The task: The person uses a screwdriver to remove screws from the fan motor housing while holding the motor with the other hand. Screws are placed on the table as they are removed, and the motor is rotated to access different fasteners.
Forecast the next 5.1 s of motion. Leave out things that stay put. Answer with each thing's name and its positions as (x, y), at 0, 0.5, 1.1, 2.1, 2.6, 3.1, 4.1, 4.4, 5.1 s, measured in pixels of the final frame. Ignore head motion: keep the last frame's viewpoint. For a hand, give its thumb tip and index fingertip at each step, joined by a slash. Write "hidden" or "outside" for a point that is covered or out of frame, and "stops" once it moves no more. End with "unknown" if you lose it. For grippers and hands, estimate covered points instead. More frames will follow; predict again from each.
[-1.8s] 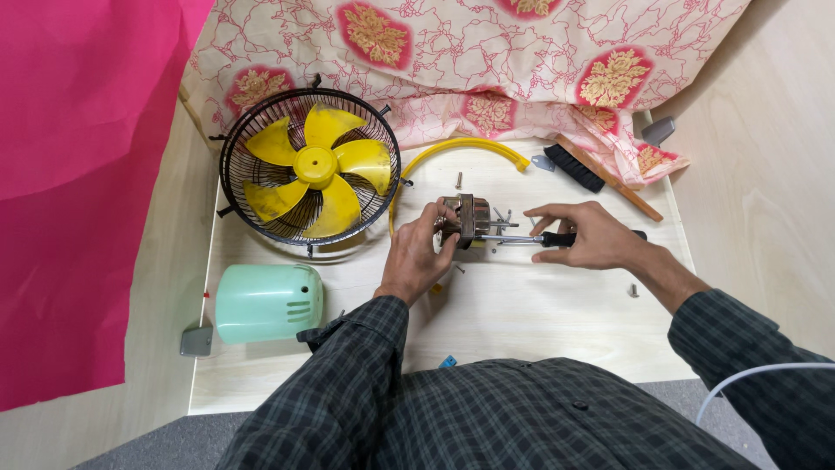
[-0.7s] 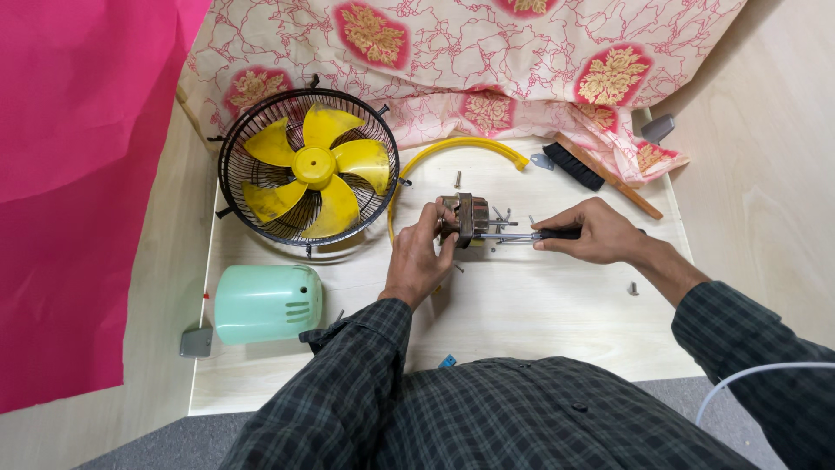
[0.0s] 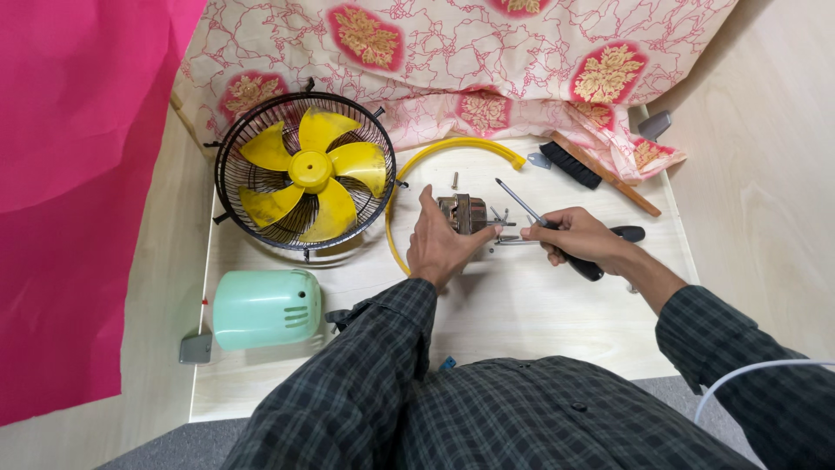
metal fan motor: (462, 215) (457, 212) (460, 218) (442, 218) (442, 219) (446, 216) stops
black-handled Phillips screwdriver: (548, 227) (536, 208) (536, 210) (527, 199) (513, 195) (523, 201) (502, 214) (487, 222) (494, 222)
long metal screw: (491, 238) (496, 217) (504, 218) (498, 214) (484, 207) stops
left hand: (500, 232)/(428, 188) (476, 209)/(445, 198) (447, 206)/(435, 215) (423, 211)/(413, 196) (423, 212)/(406, 200) (446, 215)/(425, 196) (444, 214)/(423, 199) stops
right hand: (523, 234)/(533, 246) (507, 205)/(506, 211) (515, 209)/(509, 211) (503, 211)/(510, 207) (501, 208)/(507, 208) (489, 223)/(510, 213) (466, 228)/(489, 231) (460, 228)/(481, 231) (466, 226)/(480, 234)

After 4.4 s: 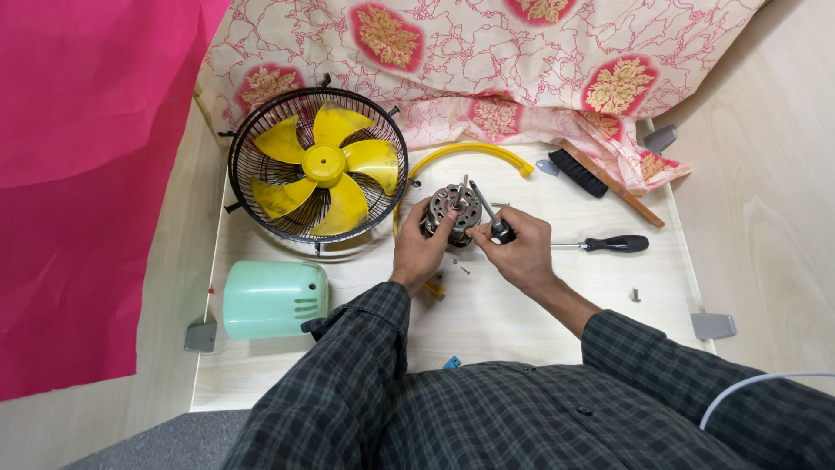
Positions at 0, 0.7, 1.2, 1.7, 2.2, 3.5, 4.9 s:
black-handled Phillips screwdriver: (497, 225) (504, 226) (511, 225) (492, 240) (548, 228) (521, 249) (523, 238)
long metal screw: hidden hidden hidden hidden (509, 246) (495, 262) (502, 240)
left hand: (454, 215)/(434, 202) (452, 214)/(431, 202) (453, 215)/(432, 202) (454, 215)/(433, 201) (438, 215)/(412, 207) (483, 252)/(483, 245) (446, 202)/(436, 217)
right hand: (470, 230)/(491, 234) (476, 228)/(490, 236) (474, 230)/(491, 238) (483, 245)/(489, 247) (519, 237)/(529, 240) (491, 247)/(485, 250) (509, 226)/(501, 225)

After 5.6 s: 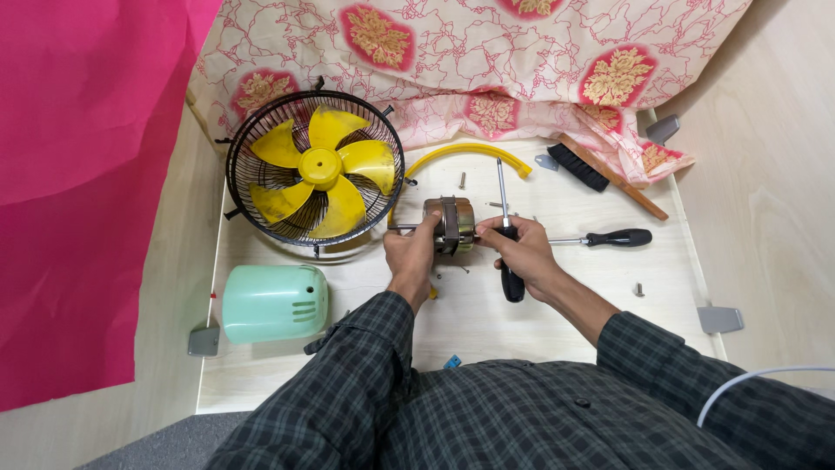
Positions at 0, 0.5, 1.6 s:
left hand: (437, 215)/(410, 233) (440, 219)/(429, 241) (456, 236)/(450, 243)

